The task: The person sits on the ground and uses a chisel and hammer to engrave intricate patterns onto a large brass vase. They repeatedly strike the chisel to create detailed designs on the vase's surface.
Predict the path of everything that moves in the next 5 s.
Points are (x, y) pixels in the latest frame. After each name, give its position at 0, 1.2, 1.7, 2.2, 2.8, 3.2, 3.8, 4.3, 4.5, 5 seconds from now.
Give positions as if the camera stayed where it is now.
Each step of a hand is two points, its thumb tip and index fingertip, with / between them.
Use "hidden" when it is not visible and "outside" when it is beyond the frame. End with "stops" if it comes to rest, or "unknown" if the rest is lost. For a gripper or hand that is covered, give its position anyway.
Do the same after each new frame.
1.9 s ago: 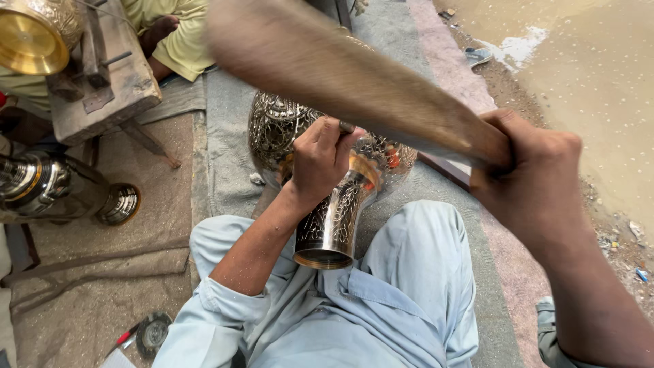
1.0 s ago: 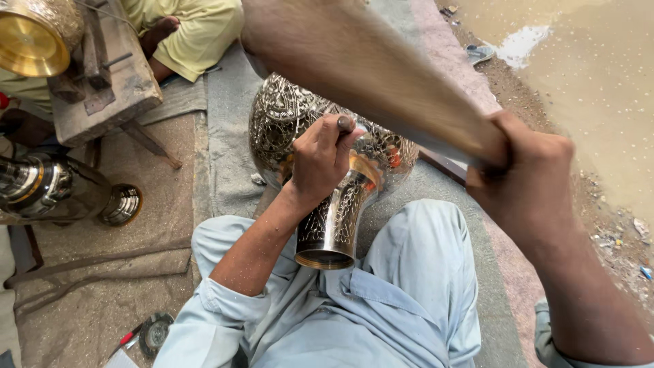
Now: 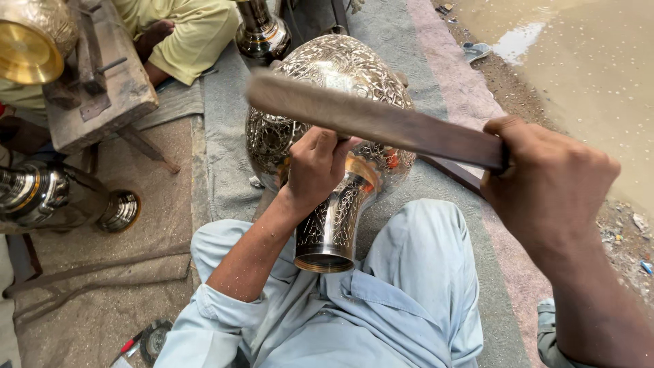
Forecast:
flat wooden striking stick: (399, 127) (403, 107) (402, 141) (402, 136) (406, 143) (401, 147) (419, 142) (403, 132) (410, 141) (400, 129)
left hand: (357, 139)/(347, 127) (358, 139)/(351, 132) (360, 142)/(351, 132) (361, 143)/(351, 136) (360, 144)/(356, 133) (361, 147)/(355, 140) (365, 146)/(360, 130) (362, 142)/(352, 135) (362, 145)/(353, 139) (364, 145)/(353, 132)
right hand: (506, 143)/(492, 132) (478, 168)/(469, 150) (478, 169)/(489, 166) (488, 162)/(482, 156) (477, 173)/(485, 168) (486, 173)/(473, 163) (504, 165)/(494, 155) (490, 154)/(488, 150) (487, 173)/(505, 183) (487, 169)/(485, 155)

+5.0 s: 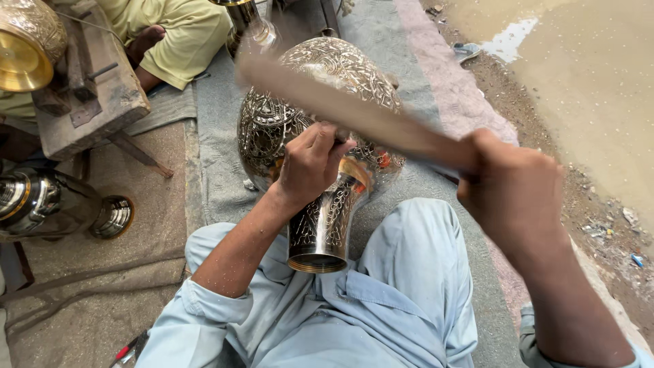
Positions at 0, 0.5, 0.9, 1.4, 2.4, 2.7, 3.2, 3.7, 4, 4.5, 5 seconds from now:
flat wooden striking stick: (383, 127) (388, 134) (377, 132) (386, 142) (429, 140) (411, 153) (369, 162) (369, 154) (360, 157) (379, 149) (369, 160)
small metal chisel: (340, 136) hidden hidden hidden (355, 140) (344, 143) hidden hidden hidden (341, 139) hidden
left hand: (349, 144)/(338, 132) (348, 143)/(339, 132) (345, 145)/(339, 134) (345, 144)/(343, 136) (363, 147)/(355, 138) (355, 149)/(344, 141) (343, 145)/(339, 142) (342, 146)/(340, 136) (344, 146)/(338, 140) (356, 138)/(346, 132) (346, 144)/(339, 146)
right hand: (470, 162)/(467, 148) (484, 152)/(471, 131) (468, 170)/(462, 156) (474, 161)/(464, 156) (439, 233)/(477, 187) (440, 243)/(471, 219) (431, 235)/(431, 205) (430, 232)/(425, 204) (416, 238)/(420, 208) (436, 226)/(440, 196) (430, 223)/(409, 189)

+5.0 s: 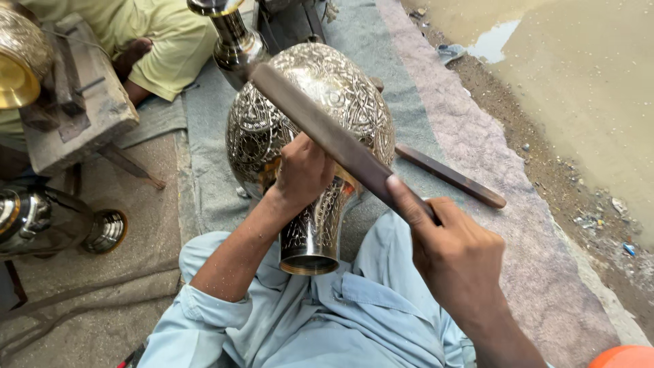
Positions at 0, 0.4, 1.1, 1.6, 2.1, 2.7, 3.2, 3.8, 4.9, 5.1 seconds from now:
flat wooden striking stick: (358, 158) (341, 123) (361, 144) (351, 128) (349, 122) (346, 151) (353, 130) (345, 132) (365, 150) (353, 135)
left hand: (336, 144)/(330, 147) (341, 143)/(333, 135) (342, 145)/(339, 135) (342, 142)/(338, 137) (341, 146)/(339, 135) (338, 142)/(337, 140) (344, 144)/(339, 137) (341, 140)/(341, 131) stops
right hand: (420, 218)/(397, 185) (406, 218)/(416, 179) (415, 212)/(406, 179) (411, 215)/(416, 179) (405, 224)/(420, 185) (410, 222)/(402, 190) (412, 225)/(428, 194) (408, 219)/(413, 189) (430, 215)/(412, 186) (422, 213)/(414, 181)

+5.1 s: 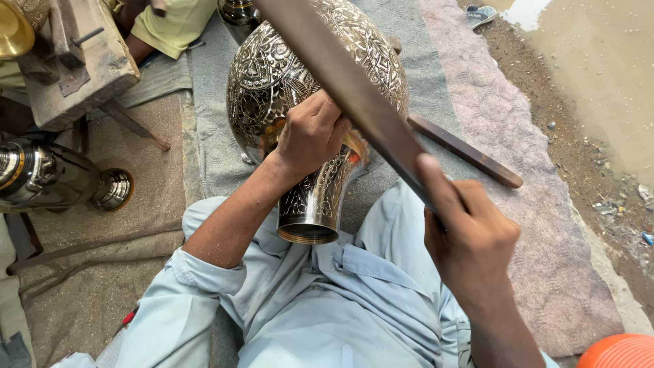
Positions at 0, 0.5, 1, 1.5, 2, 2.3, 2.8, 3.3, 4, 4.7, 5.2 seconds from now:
flat wooden striking stick: (363, 107) (353, 106) (373, 121) (369, 122) (363, 118) (356, 111) (367, 115) (531, 79) (603, 49) (463, 34) (435, 90)
small metal chisel: hidden hidden hidden hidden hidden hidden hidden (289, 86) (333, 96) (337, 92) (339, 99)
left hand: (350, 113)/(348, 99) (351, 113)/(346, 104) (348, 116)/(344, 103) (351, 110)/(350, 103) (351, 113)/(349, 99) (350, 113)/(347, 106) (353, 113)/(348, 109) (312, 88)/(302, 83) (352, 100)/(337, 94) (353, 99)/(338, 90) (355, 101)/(342, 93)
right hand: (433, 197)/(428, 162) (427, 200)/(421, 162) (433, 195)/(417, 160) (438, 194)/(418, 160) (432, 199)/(423, 162) (424, 195)/(421, 167) (429, 195)/(425, 164) (464, 173)/(488, 173) (470, 70)/(500, 55) (438, 90)/(443, 80) (483, 104)/(491, 108)

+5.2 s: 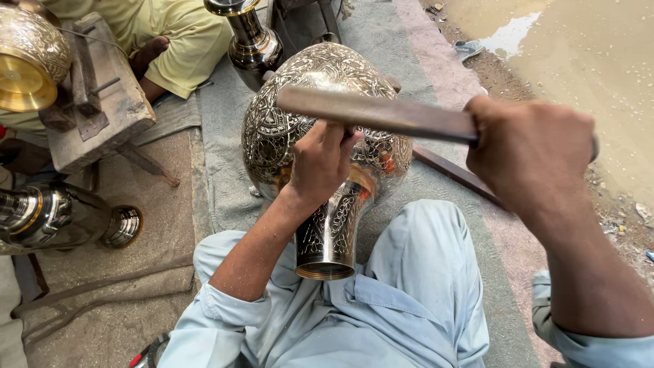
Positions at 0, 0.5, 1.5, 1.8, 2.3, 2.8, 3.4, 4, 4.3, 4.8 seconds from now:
flat wooden striking stick: (434, 121) (437, 85) (469, 153) (515, 132) (569, 54) (424, 81) (429, 89) (415, 70) (529, 56) (427, 120)
small metal chisel: (346, 132) (350, 124) (321, 120) (312, 119) (329, 120) (330, 119) (330, 118) (335, 118) (336, 125) (336, 135)
left hand: (361, 133)/(349, 126) (362, 133)/(352, 119) (364, 137)/(354, 132) (333, 115)/(325, 113) (350, 123)/(337, 119) (348, 122)/(335, 117) (349, 122)/(336, 117) (353, 125)/(340, 119) (352, 129)/(339, 127) (350, 129)/(338, 120)
right hand: (480, 132)/(487, 135) (433, 121)/(440, 108) (526, 172)/(517, 153) (540, 160)/(546, 144) (476, 101)/(510, 106) (476, 104)/(462, 79) (505, 108)/(494, 91) (462, 114)/(454, 104) (423, 105)/(434, 93) (462, 113)/(466, 119)

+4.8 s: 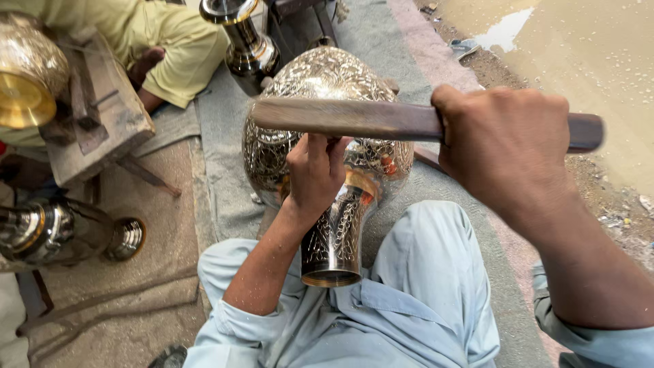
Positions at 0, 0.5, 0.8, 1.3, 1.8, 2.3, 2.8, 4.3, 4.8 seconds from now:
flat wooden striking stick: (424, 123) (398, 101) (426, 74) (437, 145) (450, 123) (372, 90) (361, 113) (415, 116) (457, 159)
small metal chisel: (333, 141) (333, 133) (337, 134) (336, 125) (335, 116) (327, 113) hidden (337, 123) hidden
left hand: (347, 135)/(334, 126) (352, 135)/(339, 131) (353, 139)/(340, 134) (347, 142)/(339, 135) (350, 120)/(339, 114) (345, 118)/(332, 119) (339, 117)/(330, 111) (352, 122)/(340, 117) (351, 121)/(342, 108)
right hand: (459, 115)/(464, 121) (455, 105)/(442, 94) (441, 109)/(438, 106) (492, 163)/(492, 149) (477, 153)/(453, 110) (425, 154)/(414, 95) (423, 151)/(402, 107) (452, 146)/(418, 102) (499, 203)/(487, 160)

